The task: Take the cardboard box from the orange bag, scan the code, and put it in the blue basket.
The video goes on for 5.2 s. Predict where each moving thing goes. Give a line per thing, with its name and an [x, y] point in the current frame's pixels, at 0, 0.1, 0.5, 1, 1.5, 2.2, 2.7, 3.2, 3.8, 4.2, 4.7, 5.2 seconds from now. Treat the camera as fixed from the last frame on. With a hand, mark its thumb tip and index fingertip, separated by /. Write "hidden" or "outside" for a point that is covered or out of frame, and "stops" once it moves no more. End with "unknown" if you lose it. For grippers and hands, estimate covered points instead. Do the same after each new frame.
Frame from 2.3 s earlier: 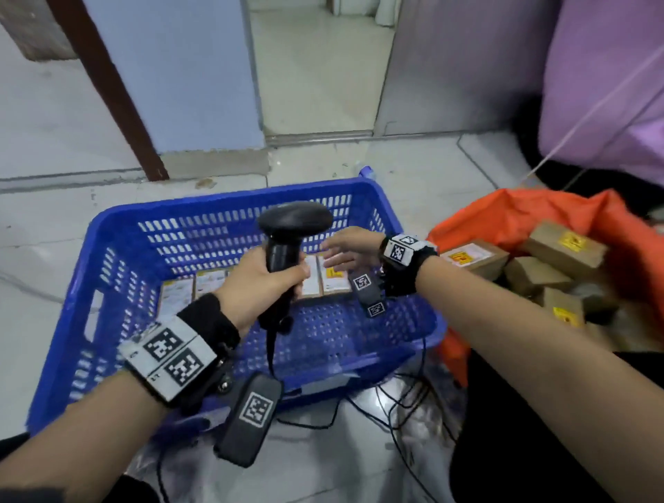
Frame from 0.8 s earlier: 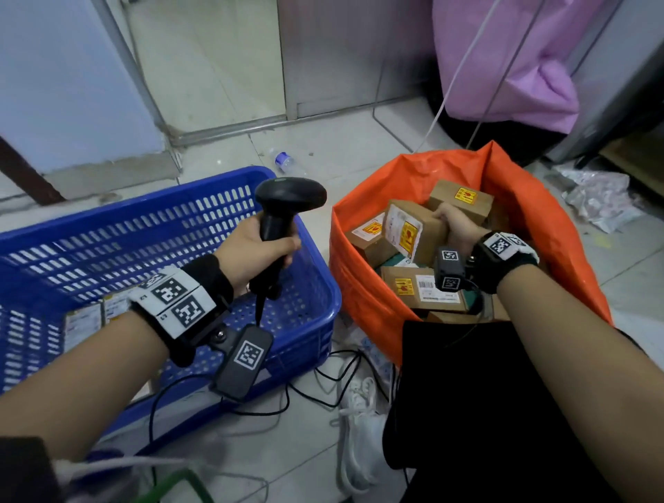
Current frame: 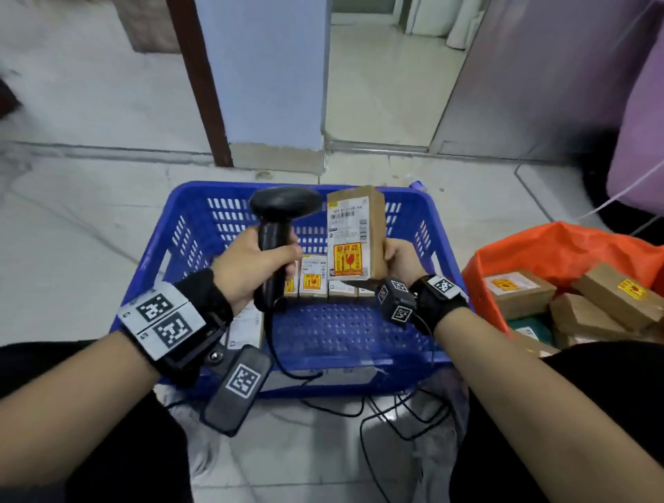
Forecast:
black handheld barcode scanner: [276, 236] [264, 243] [239, 258] [246, 259] [245, 258] [211, 258] [206, 255] [248, 242] [436, 242] [486, 264] [487, 271] [461, 256]
small cardboard box with yellow sticker: [355, 234] [324, 235] [301, 236] [291, 244] [295, 245] [280, 297] [274, 320] [280, 331] stops
small cardboard box with white label: [585, 316] [585, 316] [585, 316] [585, 316] [585, 316] [585, 316] [585, 316] [585, 316] [585, 316] [585, 316] [561, 323] [537, 268]
left hand: [300, 253]/[297, 242] [290, 255]/[285, 247] [264, 267]/[259, 258] [270, 271]/[265, 263] [269, 269]/[265, 261] [237, 267]/[233, 260] [230, 261]/[228, 260] [270, 251]/[268, 245] [458, 263]/[454, 253] [511, 285]/[498, 277] [509, 289]/[498, 283] [486, 277]/[474, 268]
right hand: [376, 262]/[346, 240] [353, 260]/[332, 246] [326, 261]/[317, 250] [319, 266]/[302, 254] [312, 240]/[297, 255] [292, 308]/[299, 309] [292, 327]/[299, 327] [302, 299]/[306, 305] [530, 237]/[527, 237] [583, 308]/[591, 305] [560, 314]/[559, 295] [561, 268]/[541, 235]

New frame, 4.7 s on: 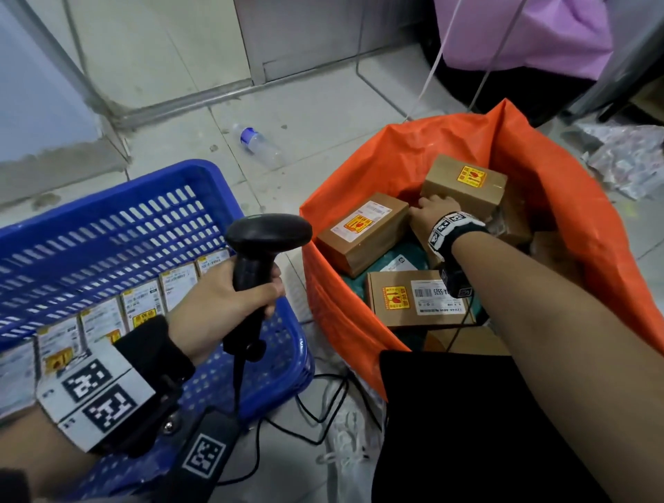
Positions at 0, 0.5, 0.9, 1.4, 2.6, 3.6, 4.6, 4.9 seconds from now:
black handheld barcode scanner: [254, 272] [189, 279] outside outside outside outside outside outside
small cardboard box with white label: [425, 239] [356, 209] [222, 234] outside outside [36, 334] [58, 333] [71, 334]
left hand: [287, 286]/[282, 276] [235, 296]/[223, 283] outside outside outside outside outside outside
right hand: [417, 234]/[413, 212] [370, 205]/[344, 167] [255, 209]/[216, 157] [51, 353]/[52, 255] outside/[15, 315] [99, 337]/[104, 323] [114, 339]/[138, 313] [126, 337]/[144, 324]

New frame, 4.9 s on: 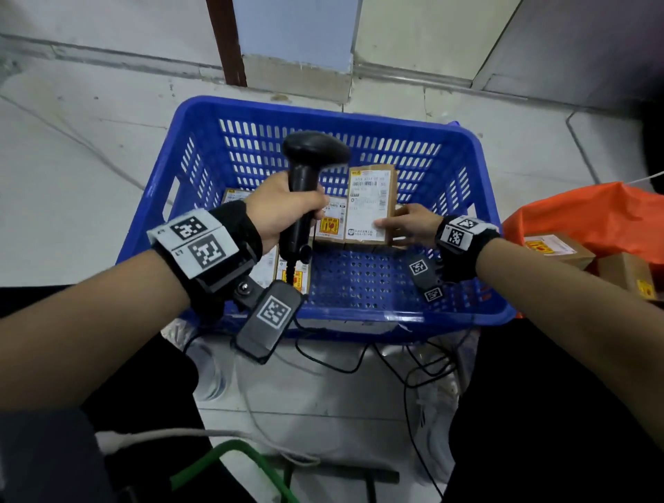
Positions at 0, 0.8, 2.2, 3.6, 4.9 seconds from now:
black handheld barcode scanner: [304, 184] [289, 178] [579, 240] [457, 181] [296, 188]
small cardboard box with white label: [369, 204] [326, 266] stops
small cardboard box with yellow sticker: [627, 277] hidden outside outside [354, 177]
left hand: [328, 201]/[325, 198] [312, 191]/[309, 185] [588, 265]/[588, 257] [477, 206]/[480, 197] [321, 205]/[318, 200]
right hand: [372, 227]/[377, 226] [337, 278]/[342, 282] [634, 281]/[662, 283] [608, 173]/[524, 193] [359, 203]/[368, 188]

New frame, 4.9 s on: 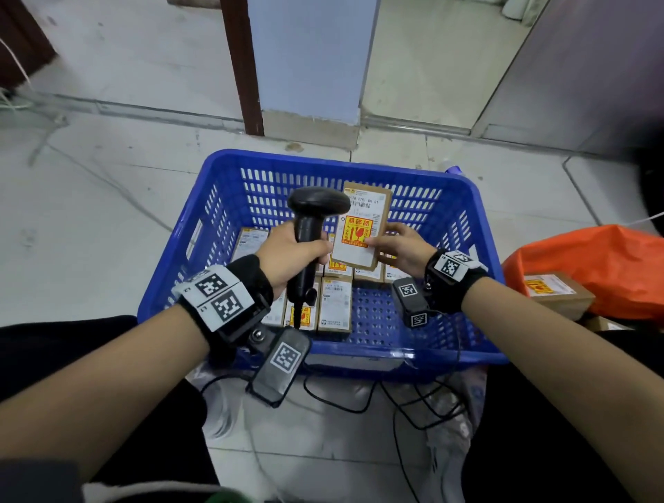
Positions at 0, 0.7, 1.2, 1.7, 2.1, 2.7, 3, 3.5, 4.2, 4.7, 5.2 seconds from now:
black handheld barcode scanner: [309, 233] [317, 240] [319, 240] [320, 233] [339, 226] [347, 223] [361, 223] [517, 240] [564, 281] [571, 292] [550, 286]
small cardboard box with yellow sticker: [361, 226] [361, 231] [364, 231] [389, 293] [366, 309] stops
small cardboard box with white label: outside outside outside outside outside outside outside outside outside outside [658, 343]
left hand: [331, 248]/[328, 244] [337, 252]/[334, 252] [339, 252]/[336, 252] [338, 248]/[335, 244] [355, 241]/[352, 236] [364, 238]/[362, 233] [378, 242]/[377, 240] [525, 264]/[527, 259] [577, 304]/[575, 299] [582, 316]/[584, 310] [562, 308]/[561, 303]
right hand: [365, 244]/[374, 230] [366, 248]/[375, 236] [368, 247]/[376, 237] [398, 303]/[407, 300] [371, 317]/[383, 313] [374, 300]/[384, 305] [403, 252]/[403, 256] [601, 271]/[606, 268] [624, 348]/[638, 348] [663, 362]/outside [659, 358]/outside

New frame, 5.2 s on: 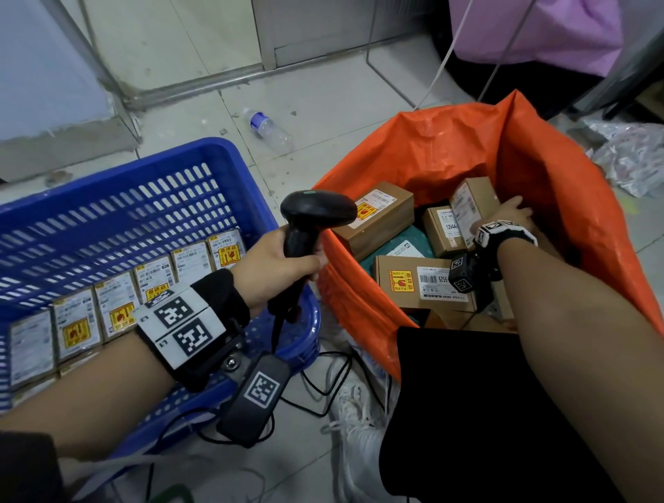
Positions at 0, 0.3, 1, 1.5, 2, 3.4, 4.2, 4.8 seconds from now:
black handheld barcode scanner: [302, 242] [259, 253] outside outside outside outside outside outside
small cardboard box with white label: [475, 208] [447, 221] [179, 219] [101, 282] [89, 294] [203, 331] [247, 315] [254, 317]
left hand: [325, 260]/[322, 254] [286, 268]/[281, 265] [55, 308]/[44, 302] outside outside outside [4, 364]/outside [41, 334]/[33, 336]
right hand: [475, 227]/[516, 208] [453, 241]/[466, 229] [219, 260]/[220, 248] [130, 320]/[149, 282] [110, 333]/[136, 292] [221, 360]/[227, 348] [262, 337]/[270, 320] [272, 325]/[272, 317]

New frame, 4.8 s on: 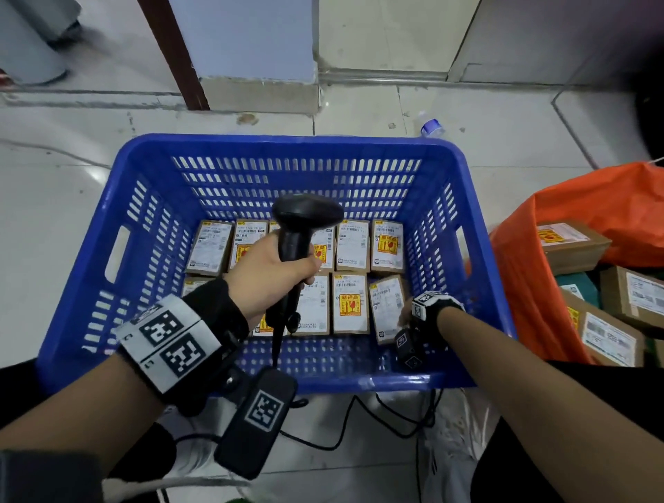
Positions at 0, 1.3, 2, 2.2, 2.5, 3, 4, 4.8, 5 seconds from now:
black handheld barcode scanner: [295, 248] [304, 248] [561, 248] [600, 260] [589, 274] [573, 260] [259, 238] [249, 248] [247, 246]
small cardboard box with yellow sticker: hidden hidden hidden hidden outside outside [379, 201] [330, 222] [325, 223]
left hand: [319, 261]/[316, 259] [332, 259]/[330, 252] [581, 278]/[583, 276] [625, 292]/[620, 285] [616, 303]/[604, 297] [603, 291]/[590, 282] [294, 253]/[289, 248] [281, 258]/[276, 256] [281, 254]/[276, 252]
right hand: [404, 323]/[400, 315] [387, 255]/[395, 237] outside outside outside outside [400, 231]/[395, 224] [347, 270]/[353, 247] [344, 270]/[352, 247]

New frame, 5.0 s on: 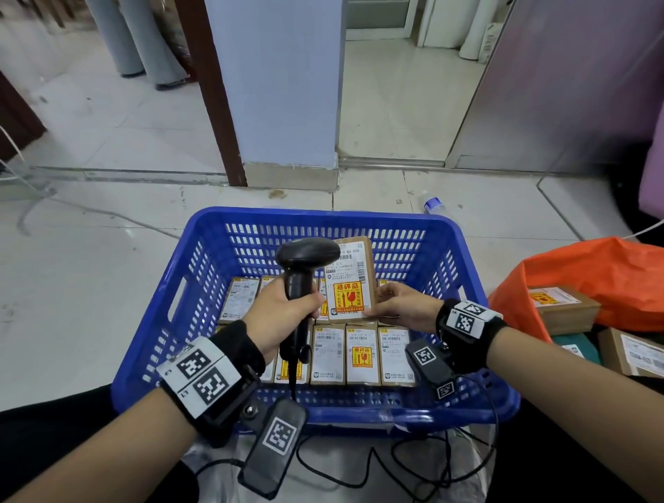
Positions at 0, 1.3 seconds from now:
black handheld barcode scanner: [299, 288] [257, 275]
small cardboard box with yellow sticker: [349, 278] [336, 266]
left hand: [323, 296]/[319, 294] [284, 282]/[281, 278]
right hand: [364, 317]/[370, 299] [350, 300]/[357, 285]

